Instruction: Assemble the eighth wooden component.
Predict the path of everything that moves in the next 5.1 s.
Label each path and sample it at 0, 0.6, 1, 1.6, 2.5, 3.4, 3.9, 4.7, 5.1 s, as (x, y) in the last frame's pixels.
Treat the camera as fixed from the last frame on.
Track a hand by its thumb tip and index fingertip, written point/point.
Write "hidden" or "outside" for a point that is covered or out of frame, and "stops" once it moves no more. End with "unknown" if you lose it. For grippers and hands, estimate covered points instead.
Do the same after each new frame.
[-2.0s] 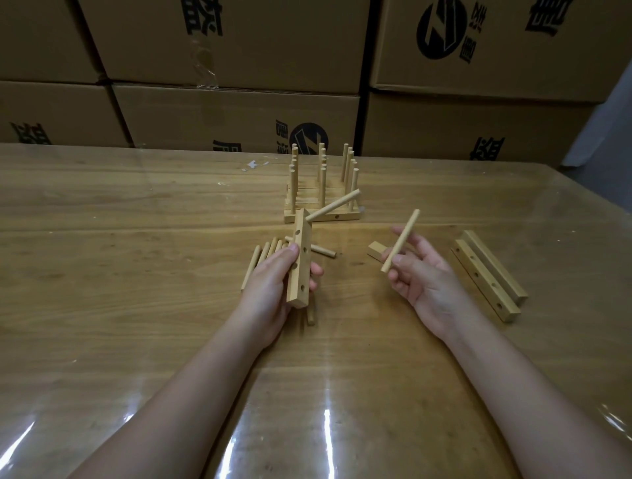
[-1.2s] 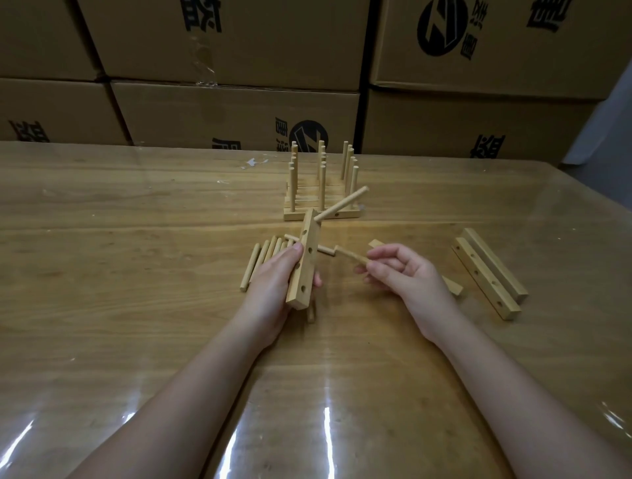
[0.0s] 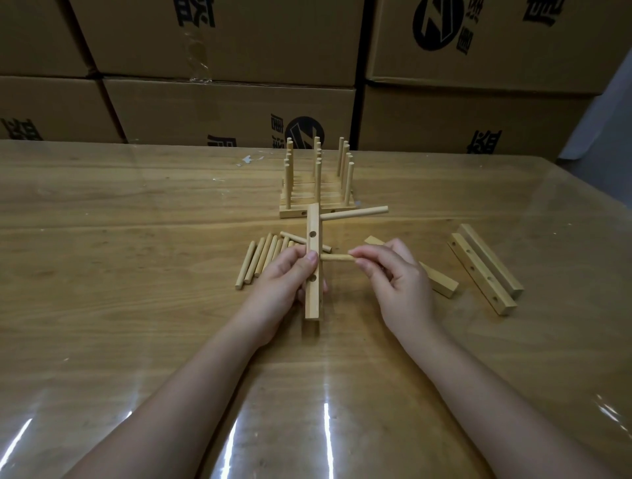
round wooden dowel: (353, 259) (355, 260) (355, 261) (355, 262) (349, 265) (347, 270) (345, 269) (345, 266) (349, 271)
left hand: (316, 253)/(327, 260) (321, 258)/(329, 259) (321, 258)/(330, 259) (320, 259)/(332, 261) (316, 254)/(325, 260) (309, 251)/(324, 262) (307, 246)/(320, 266) (311, 248)/(320, 268) (315, 251)/(322, 272)
right hand: (359, 258)/(347, 250) (363, 258)/(351, 250) (364, 258)/(352, 252) (362, 259)/(350, 254) (353, 261)/(342, 253) (352, 271)/(338, 264) (346, 267)/(335, 260) (348, 267)/(344, 266) (348, 266)/(341, 263)

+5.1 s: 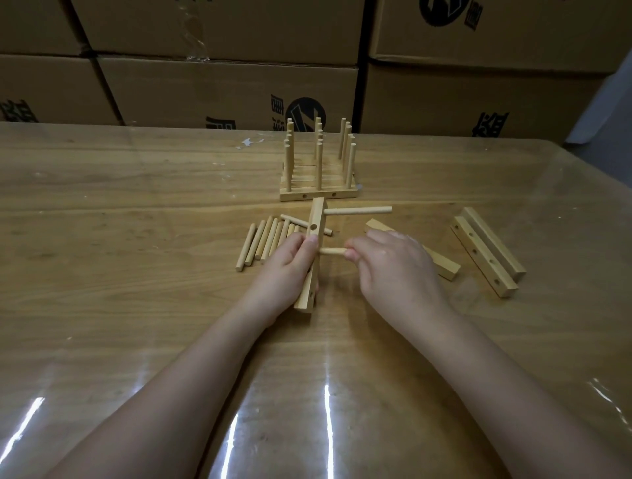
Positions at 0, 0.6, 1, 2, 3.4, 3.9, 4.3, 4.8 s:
wooden bar with holes and one end peg: (311, 255) (319, 259) (317, 255) (316, 255) (301, 232) (287, 222) stops
round wooden dowel: (350, 253) (357, 263) (352, 254) (350, 256) (323, 193) (298, 179) (303, 178) (304, 178)
round wooden dowel: hidden hidden hidden hidden (307, 286) (307, 286) (336, 266) (372, 255)
left hand: (316, 233)/(323, 254) (326, 240)/(328, 259) (320, 232)/(326, 254) (317, 236)/(323, 253) (303, 223)/(315, 235) (286, 217)/(297, 223) stops
right hand: (349, 247)/(342, 245) (352, 251)/(346, 276) (347, 250)/(346, 254) (326, 245)/(338, 266) (326, 266)/(332, 252) (298, 304)/(294, 283) (332, 275)/(338, 268) (383, 248)/(364, 246)

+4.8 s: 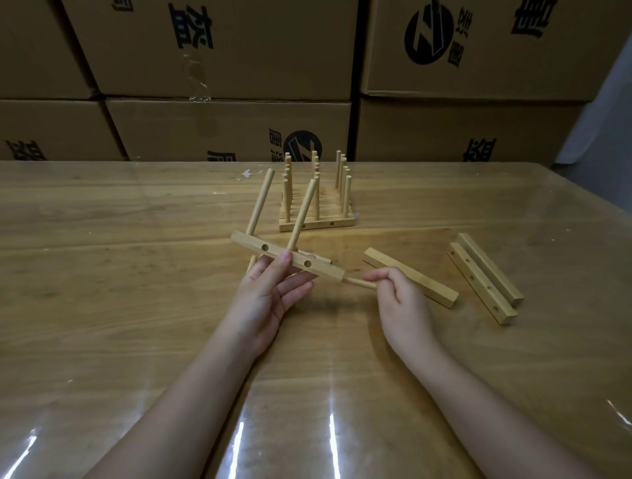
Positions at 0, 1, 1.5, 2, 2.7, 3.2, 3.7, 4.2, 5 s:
wooden bar with holes and one end peg: (288, 256) (293, 261) (290, 262) (291, 265) (296, 265) (301, 268) (307, 270) (300, 265) (299, 266)
round wooden dowel: (302, 213) (315, 222) (312, 223) (311, 227) (327, 235) (337, 244) (346, 252) (332, 238) (331, 239)
round wooden dowel: (371, 285) (355, 267) (340, 282) (345, 284) (353, 286) (357, 290) (360, 297) (355, 280) (355, 280)
left hand: (288, 253)/(298, 253) (295, 256)/(306, 254) (286, 252)/(308, 251) (300, 266)/(308, 257) (306, 272)/(313, 262) (311, 279)/(318, 263) (316, 283)/(322, 268) (310, 274)/(317, 261) (308, 274)/(317, 261)
right hand: (382, 277)/(363, 276) (359, 275)/(352, 265) (342, 288)/(332, 274) (345, 287)/(335, 273) (360, 291)/(343, 283) (367, 299)/(340, 288) (354, 307)/(341, 298) (369, 274)/(365, 247) (376, 264)/(366, 260)

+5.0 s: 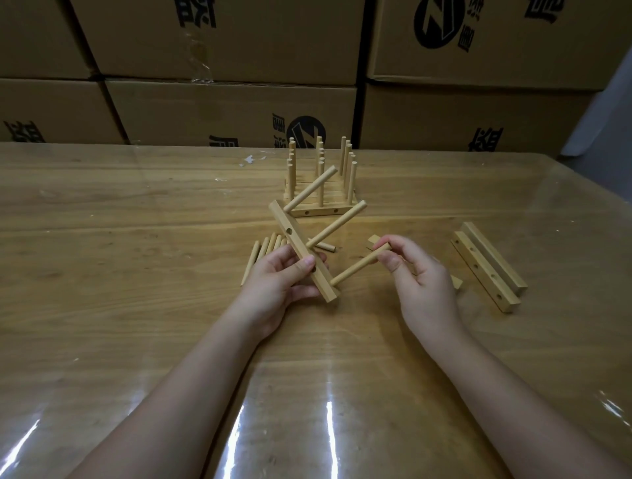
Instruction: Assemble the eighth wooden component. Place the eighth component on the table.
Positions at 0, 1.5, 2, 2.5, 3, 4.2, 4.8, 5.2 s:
wooden bar with holes and one end peg: (303, 251) (322, 248) (323, 251) (332, 257) (336, 263) (331, 261) (331, 267) (333, 269)
round wooden dowel: (337, 224) (328, 204) (332, 209) (344, 215) (348, 223) (342, 232) (341, 239) (343, 245)
round wooden dowel: (360, 265) (373, 212) (375, 217) (389, 229) (394, 240) (388, 245) (390, 254) (394, 255)
left hand: (313, 259)/(321, 247) (297, 245)/(310, 238) (303, 249)/(313, 247) (305, 248)/(316, 247) (308, 251)/(322, 248) (304, 249)/(318, 246) (308, 253)/(320, 249) (310, 256)/(320, 249)
right hand: (381, 250)/(372, 245) (373, 256)/(375, 245) (375, 253)/(375, 240) (403, 179)/(391, 179) (349, 194)/(345, 203) (335, 233)/(333, 226) (327, 249)/(336, 244) (326, 252)/(340, 245)

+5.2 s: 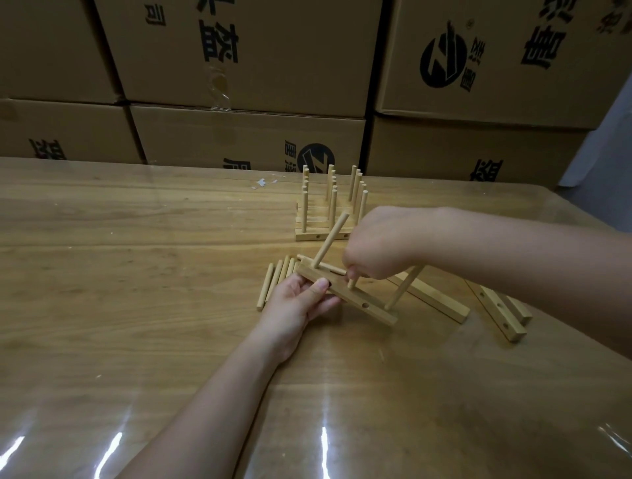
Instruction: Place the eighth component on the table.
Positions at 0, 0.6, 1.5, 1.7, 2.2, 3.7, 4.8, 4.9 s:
wooden bar with holes and one end peg: (347, 293) (327, 269) (337, 281) (337, 281) (337, 279) (300, 301) (306, 302) (306, 303)
round wooden dowel: (357, 271) (323, 228) (350, 244) (351, 244) (343, 240) (328, 283) (338, 291) (338, 293)
round wooden dowel: (406, 282) (370, 231) (391, 264) (392, 264) (388, 258) (335, 318) (353, 334) (355, 336)
left hand: (325, 281)/(334, 274) (303, 266)/(308, 268) (316, 274)/(320, 266) (316, 275)/(322, 265) (314, 274)/(320, 265) (290, 256)/(320, 274) (297, 260)/(321, 281) (298, 258)/(321, 280)
right hand: (341, 278)/(354, 271) (374, 206)/(369, 200) (331, 224)/(337, 235) (333, 224)/(338, 237) (328, 221)/(333, 232) (320, 279)/(317, 288) (326, 285)/(336, 306) (326, 285)/(335, 310)

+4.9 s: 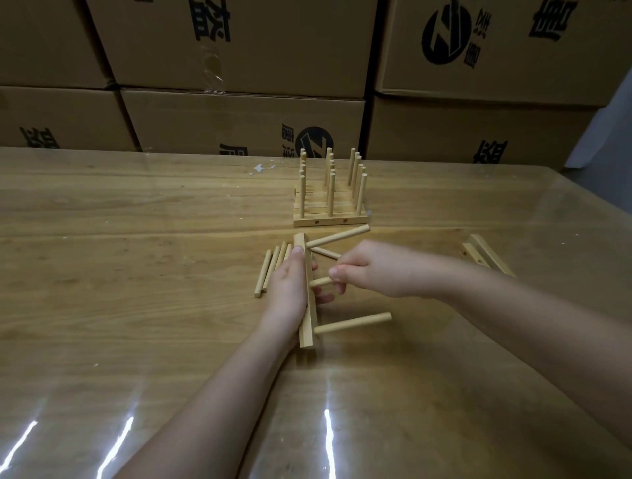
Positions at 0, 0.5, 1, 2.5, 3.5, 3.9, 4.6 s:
wooden bar with holes and one end peg: (304, 289) (302, 289) (302, 289) (347, 226) (331, 235) (329, 229) (329, 223)
round wooden dowel: (336, 278) (334, 273) (334, 277) (352, 195) (334, 210) (332, 204) (332, 199)
round wooden dowel: (354, 322) (346, 318) (348, 319) (386, 199) (365, 210) (363, 205) (362, 199)
left hand: (296, 244)/(319, 266) (291, 245)/(317, 265) (292, 244)/(316, 264) (325, 262)/(330, 255) stops
right hand: (323, 270)/(333, 296) (317, 272)/(332, 276) (318, 273)/(339, 291) (382, 225)/(383, 218) (356, 232)/(362, 223) (356, 227)/(362, 218) (355, 222)/(363, 219)

